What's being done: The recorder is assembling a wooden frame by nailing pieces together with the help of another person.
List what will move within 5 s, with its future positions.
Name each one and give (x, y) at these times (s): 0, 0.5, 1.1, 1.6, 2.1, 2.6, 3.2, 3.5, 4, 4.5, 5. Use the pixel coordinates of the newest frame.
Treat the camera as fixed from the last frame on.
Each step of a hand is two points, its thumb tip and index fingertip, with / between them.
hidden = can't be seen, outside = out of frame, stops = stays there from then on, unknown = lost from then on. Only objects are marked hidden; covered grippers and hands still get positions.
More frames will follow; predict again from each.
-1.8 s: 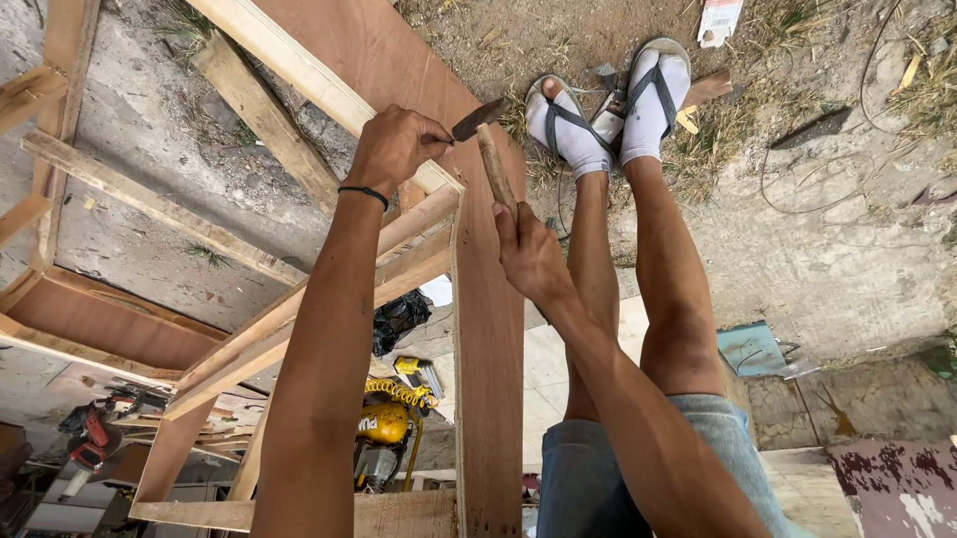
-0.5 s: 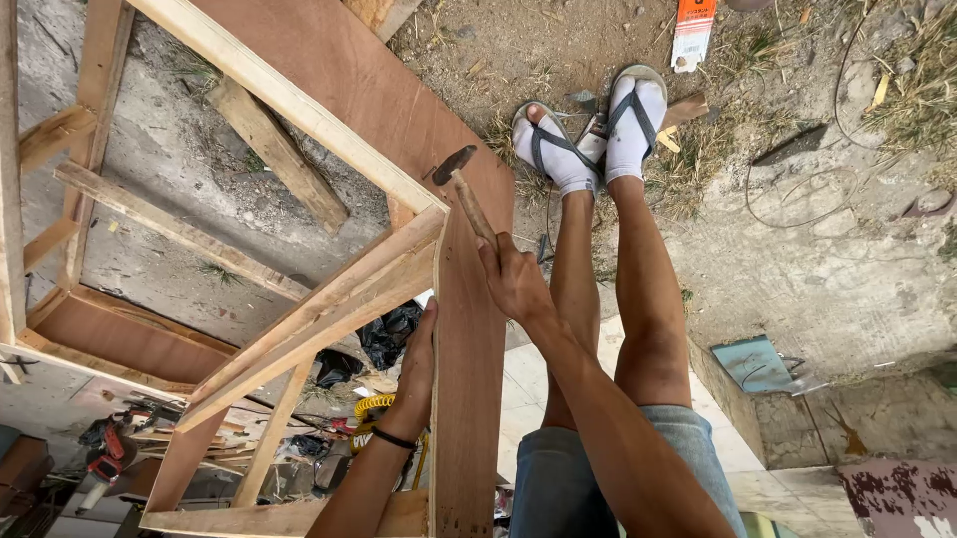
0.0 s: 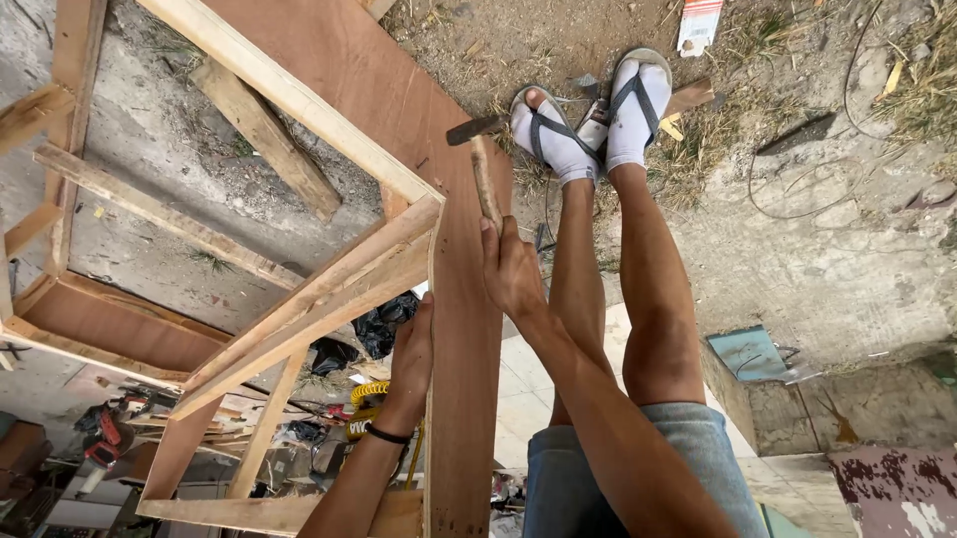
wooden-handled hammer: (484, 182) (490, 200) (486, 189) (475, 207) (462, 196) (474, 199) (507, 163) (471, 204) (519, 205) (554, 187) (503, 186)
small metal nail: hidden hidden hidden hidden hidden hidden hidden hidden hidden (334, 142) (253, 39)
left hand: (426, 301)/(458, 316) (433, 307)/(459, 332) (435, 307)/(456, 337) (426, 307)/(450, 306) (428, 302)/(448, 327) (432, 300)/(447, 314) (432, 298)/(457, 322) (431, 297)/(449, 325) (422, 291)/(424, 302) (345, 154)/(339, 139) (264, 48)/(267, 29)
right hand: (488, 227)/(497, 237) (483, 239)/(492, 247) (476, 248)/(483, 259) (489, 222)/(497, 228) (487, 224)/(489, 230) (501, 217)/(503, 244) (506, 205)/(509, 232) (493, 233)/(503, 245) (529, 236)/(532, 276) (562, 213)/(560, 251) (508, 210)/(509, 248)

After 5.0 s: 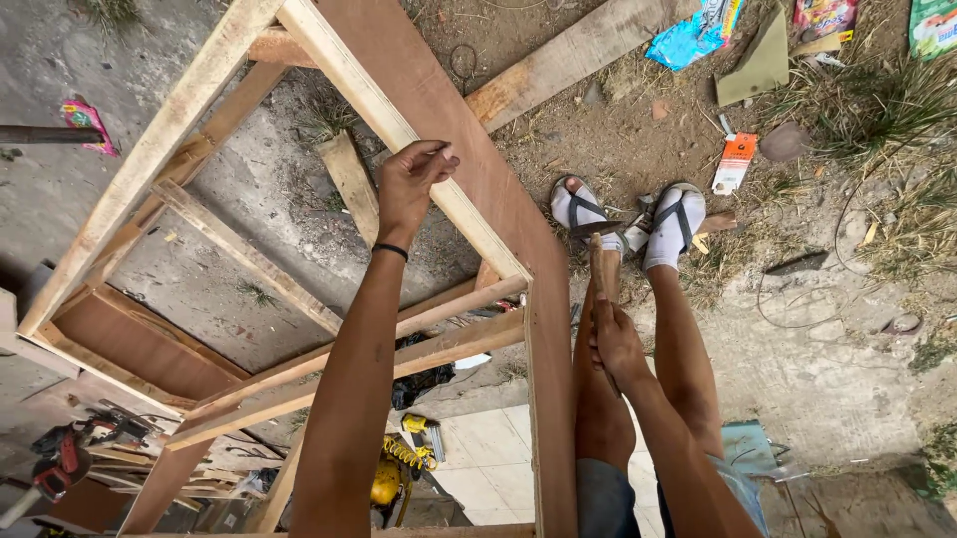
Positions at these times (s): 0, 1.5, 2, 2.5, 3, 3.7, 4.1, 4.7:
wooden-handled hammer: (597, 273) (512, 143) (529, 148) (492, 157) (519, 162) (506, 161) (589, 117) (688, 124)
small metal nail: (447, 151) (455, 129) (447, 139) stops
left hand: (451, 157)/(453, 143) (450, 139)/(453, 133) (445, 144)/(446, 138) (478, 261)/(455, 251) (549, 376)/(533, 339) stops
right hand: (601, 293)/(592, 321) (503, 181)/(508, 208) (508, 185)/(511, 211) (508, 181)/(513, 208) (511, 201)/(510, 227) (501, 201)/(500, 223) (530, 186)/(526, 204) (583, 165)/(561, 177)

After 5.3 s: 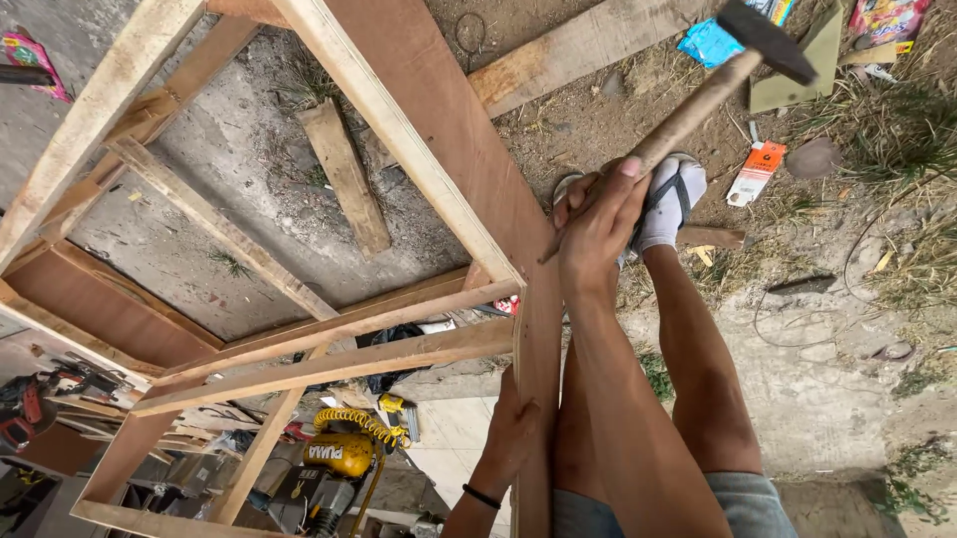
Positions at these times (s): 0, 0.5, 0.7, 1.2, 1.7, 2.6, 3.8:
wooden-handled hammer: (689, 114) (467, 177) (635, 143) (728, 222) outside outside outside
left hand: (531, 406)/(524, 355) (529, 413)/(521, 360) (529, 409)/(524, 355) (525, 408)/(520, 358) (474, 505)/(462, 474) outside outside
right hand: (614, 169)/(580, 185) (471, 213)/(470, 242) (568, 183)/(542, 198) (716, 249)/(706, 269) outside outside outside

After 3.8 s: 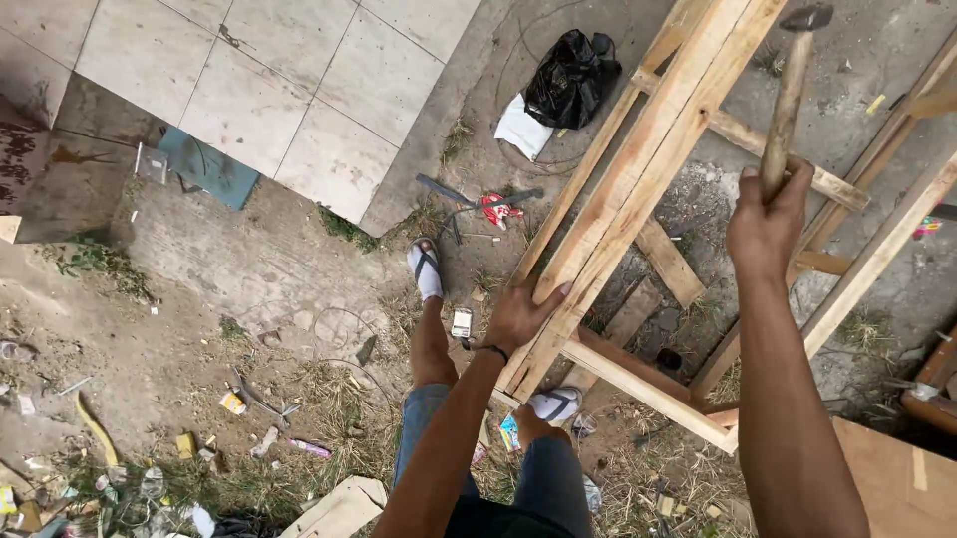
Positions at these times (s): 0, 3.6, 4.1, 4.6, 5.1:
wooden-handled hammer: (785, 102) (590, 66) (631, 497) outside outside
small metal nail: hidden (455, 148) (595, 520) outside (732, 501)
left hand: (568, 289)/(543, 278) (446, 151)/(457, 157) (592, 513)/(594, 515) outside (727, 496)/(724, 502)
right hand: (749, 173)/(772, 165) (559, 94)/(569, 113) (607, 525)/(614, 516) outside (777, 532)/(770, 534)

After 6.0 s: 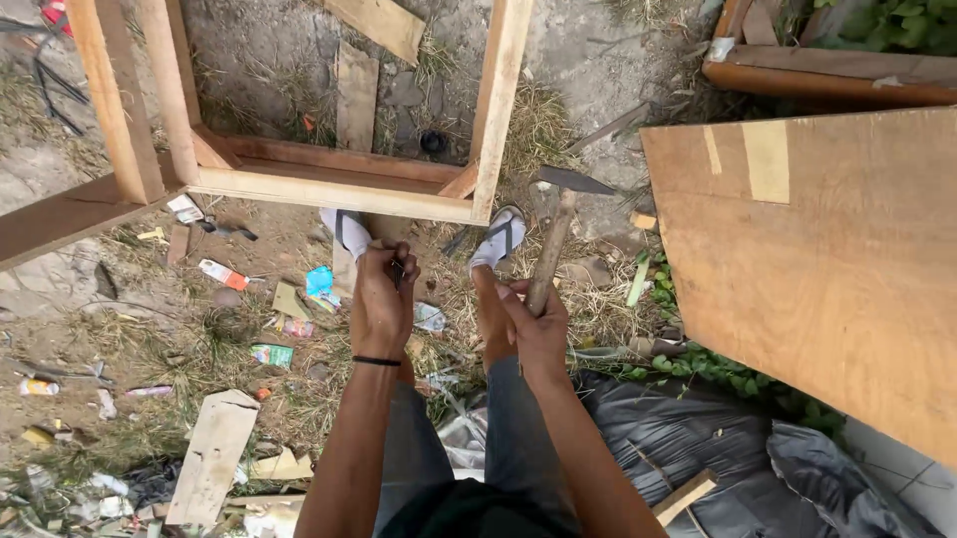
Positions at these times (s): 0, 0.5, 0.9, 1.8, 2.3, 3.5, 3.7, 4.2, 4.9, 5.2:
wooden-handled hammer: (552, 245) (490, 198) (464, 164) (482, 169) (439, 138) (409, 90) (417, 128) (391, 103) (378, 79) (463, 177)
small metal nail: (413, 281) (459, 257) (402, 211) (431, 176) (435, 177) hidden hidden hidden hidden hidden
left hand: (386, 255)/(395, 252) (449, 264)/(467, 263) (403, 219)/(408, 214) (431, 174)/(430, 174) (435, 178)/(435, 176) (313, 180)/(278, 213) (314, 179)/(277, 211) (326, 188)/(287, 219) (332, 186)/(301, 215) (322, 183)/(301, 213)
right hand: (507, 294)/(515, 293) (464, 267)/(476, 264) (477, 210)/(487, 216) (497, 179)/(516, 177) (453, 153)/(477, 153) (424, 128)/(443, 134) (439, 148)/(452, 151) (414, 146)/(431, 143) (397, 125)/(416, 129) (476, 194)/(492, 188)

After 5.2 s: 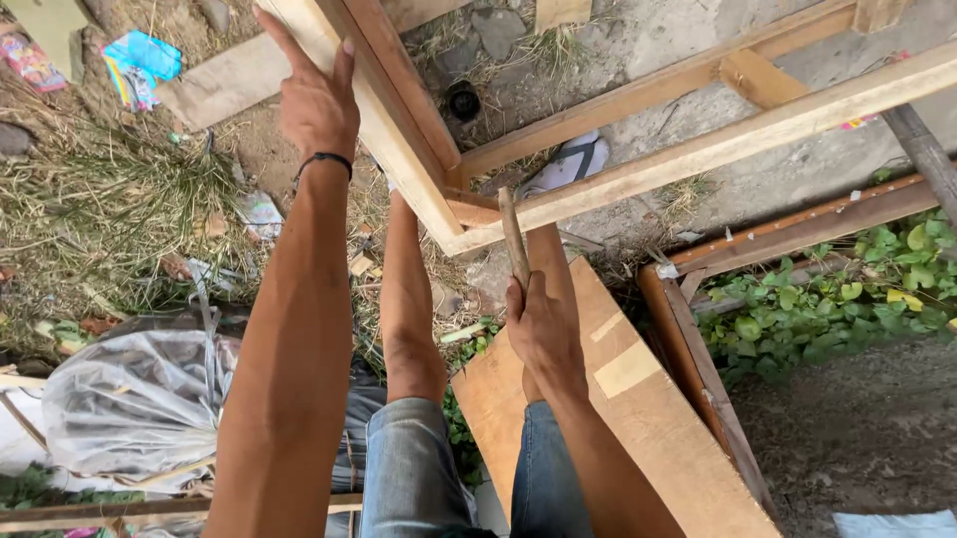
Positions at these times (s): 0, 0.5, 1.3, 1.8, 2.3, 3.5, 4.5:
wooden-handled hammer: (513, 239) (510, 188) (495, 209) (498, 218) (514, 182) (591, 254) (595, 239)
small metal nail: hidden hidden hidden hidden hidden (551, 315) (543, 263)
left hand: (347, 34)/(271, 21) (343, 38)/(305, 53) (353, 27)/(274, 13) (350, 23)/(299, 31) (341, 41)/(277, 36) (529, 256)/(551, 238) (539, 257)/(539, 253)
right hand: (513, 273)/(526, 277) (530, 235)/(541, 233) (498, 256)/(514, 258) (497, 262)/(514, 264) (500, 247)/(519, 253) (551, 320)/(560, 317) (561, 292)/(559, 297)

